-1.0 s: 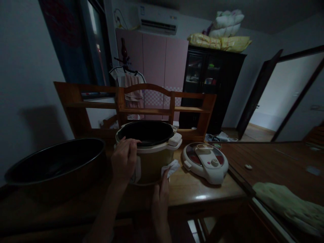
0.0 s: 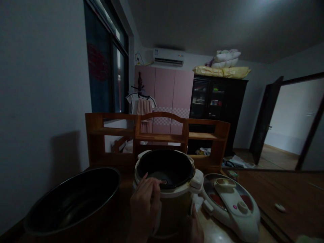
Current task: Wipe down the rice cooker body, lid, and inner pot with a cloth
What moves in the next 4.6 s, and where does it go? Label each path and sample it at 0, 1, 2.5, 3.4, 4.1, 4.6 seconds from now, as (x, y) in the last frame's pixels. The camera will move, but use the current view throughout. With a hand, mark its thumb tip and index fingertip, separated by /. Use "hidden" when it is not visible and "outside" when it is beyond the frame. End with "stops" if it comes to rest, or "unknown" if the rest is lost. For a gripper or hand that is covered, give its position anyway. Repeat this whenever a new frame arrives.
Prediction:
white wiping cloth: (196, 202) (198, 208) (196, 199) hidden (191, 205) (188, 191)
left hand: (157, 185)/(165, 183) (158, 187)/(164, 182) (158, 184)/(164, 184) (167, 192)/(167, 181) (169, 187)/(170, 176) (161, 181)/(171, 176)
right hand: (198, 203)/(199, 194) (202, 201)/(202, 194) (185, 222)/(191, 201) unknown

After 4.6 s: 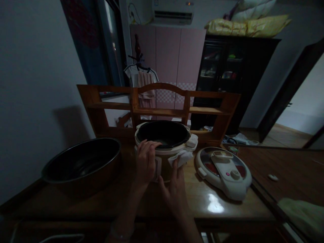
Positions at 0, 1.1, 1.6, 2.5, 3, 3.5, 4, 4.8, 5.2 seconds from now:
white wiping cloth: (181, 159) (172, 179) (181, 173) (172, 169) (172, 174) stops
left hand: (152, 147)/(164, 144) (153, 147)/(164, 144) (154, 147)/(164, 144) (155, 149)/(164, 144) (165, 158)/(164, 145) stops
right hand: (162, 177)/(178, 158) (152, 200)/(170, 179) (163, 192)/(178, 174) (162, 190)/(167, 171) (163, 196)/(168, 176) stops

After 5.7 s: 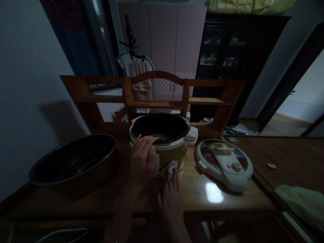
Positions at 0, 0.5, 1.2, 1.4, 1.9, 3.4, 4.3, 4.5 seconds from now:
white wiping cloth: (171, 168) (171, 168) (189, 154) (190, 149) (190, 158) (189, 156) (181, 156) (170, 153)
left hand: (155, 148)/(161, 140) (150, 145)/(160, 140) (151, 144)/(161, 139) (148, 144)/(160, 139) (145, 143)/(160, 139) (148, 138)/(159, 140) stops
right hand: (161, 189)/(166, 171) (159, 188)/(167, 171) (175, 164)/(186, 153) (176, 160)/(187, 147) (179, 166)/(184, 157) (176, 168)/(185, 156) (158, 177)/(175, 159) (151, 178)/(166, 157)

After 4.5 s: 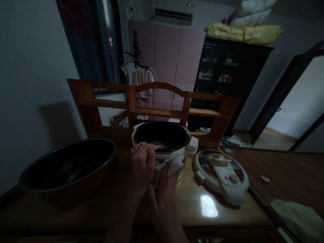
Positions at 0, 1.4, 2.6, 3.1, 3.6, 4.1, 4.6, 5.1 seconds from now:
white wiping cloth: (172, 162) (174, 169) (197, 136) (197, 140) (213, 137) (198, 135) stops
right hand: (152, 188)/(168, 166) (162, 189)/(172, 170) (202, 149)/(193, 139) (205, 154)/(195, 144) (216, 149)/(210, 140) (195, 147)/(194, 138) (194, 149)/(194, 141) (194, 150)/(194, 142)

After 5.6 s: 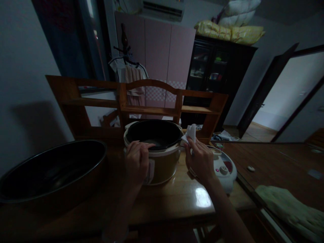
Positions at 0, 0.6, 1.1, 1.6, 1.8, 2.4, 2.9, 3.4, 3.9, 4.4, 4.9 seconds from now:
white wiping cloth: (190, 134) (190, 135) (192, 136) (200, 146) (195, 153) (190, 135) (190, 136) (205, 144) (195, 159) (191, 163) (191, 164)
right hand: (187, 146)/(186, 139) (188, 146)/(186, 140) (188, 147)/(188, 141) (200, 154)/(197, 148) (199, 156)/(194, 154) (190, 148)/(187, 140) (191, 147)/(187, 138) (201, 151)/(207, 144) (196, 162)/(196, 158) (197, 163)/(193, 162) (199, 164)/(194, 163)

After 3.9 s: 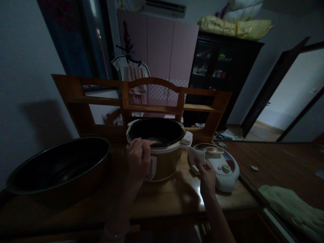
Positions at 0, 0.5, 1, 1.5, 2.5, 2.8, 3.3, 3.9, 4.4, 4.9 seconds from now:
white wiping cloth: (197, 157) (193, 161) (192, 162) (197, 161) (185, 154) (184, 155) (183, 161) (182, 162) (182, 161) (179, 161)
right hand: (198, 160)/(198, 156) (199, 161)/(195, 160) (200, 161)/(196, 161) (199, 165)/(195, 163) (185, 155)/(185, 149) (181, 158)/(184, 151) (183, 162)/(183, 156) (182, 165)/(185, 156) stops

